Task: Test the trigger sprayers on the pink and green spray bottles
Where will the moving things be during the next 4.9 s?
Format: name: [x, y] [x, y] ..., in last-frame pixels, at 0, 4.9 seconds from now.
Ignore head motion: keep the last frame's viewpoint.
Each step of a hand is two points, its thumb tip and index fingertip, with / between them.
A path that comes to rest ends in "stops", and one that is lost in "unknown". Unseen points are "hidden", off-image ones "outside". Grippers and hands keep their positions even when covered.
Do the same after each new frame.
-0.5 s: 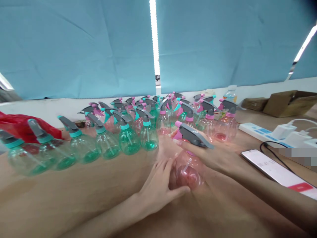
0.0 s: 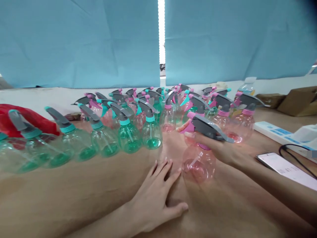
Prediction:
right hand: [187, 132]/[182, 124] [198, 145]/[208, 150]

